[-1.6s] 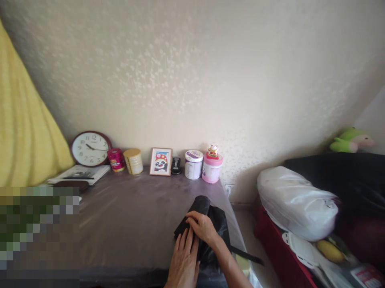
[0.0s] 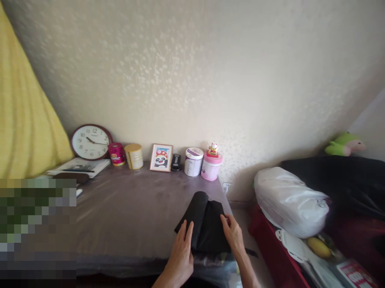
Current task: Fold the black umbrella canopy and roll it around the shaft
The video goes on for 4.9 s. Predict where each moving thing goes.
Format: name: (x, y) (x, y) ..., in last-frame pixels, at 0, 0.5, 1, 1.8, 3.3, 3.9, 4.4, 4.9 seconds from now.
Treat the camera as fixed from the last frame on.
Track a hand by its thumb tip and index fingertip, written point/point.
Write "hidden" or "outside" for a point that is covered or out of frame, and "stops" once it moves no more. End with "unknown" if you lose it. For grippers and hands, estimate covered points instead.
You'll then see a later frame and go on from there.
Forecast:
left hand: (185, 254)/(192, 223) (184, 255)/(192, 223) (184, 257)/(191, 223) (185, 254)/(186, 230) (184, 256)/(190, 223) (184, 248)/(186, 219) stops
right hand: (223, 216)/(221, 217) (223, 214)/(223, 221) (217, 205)/(214, 211) (193, 199)/(194, 197) (215, 196)/(213, 193) (221, 208)/(219, 212) (221, 208)/(218, 216) (206, 192)/(202, 195)

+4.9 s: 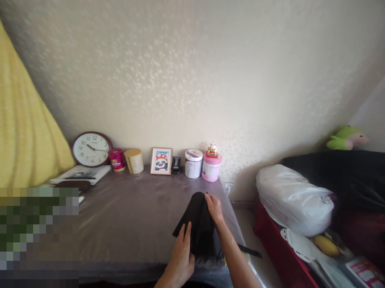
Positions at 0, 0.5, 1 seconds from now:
left hand: (186, 257)/(189, 224) (187, 255)/(189, 228) (188, 258)/(195, 230)
right hand: (206, 193)/(203, 197) (194, 196)/(194, 196) (190, 202)/(187, 205)

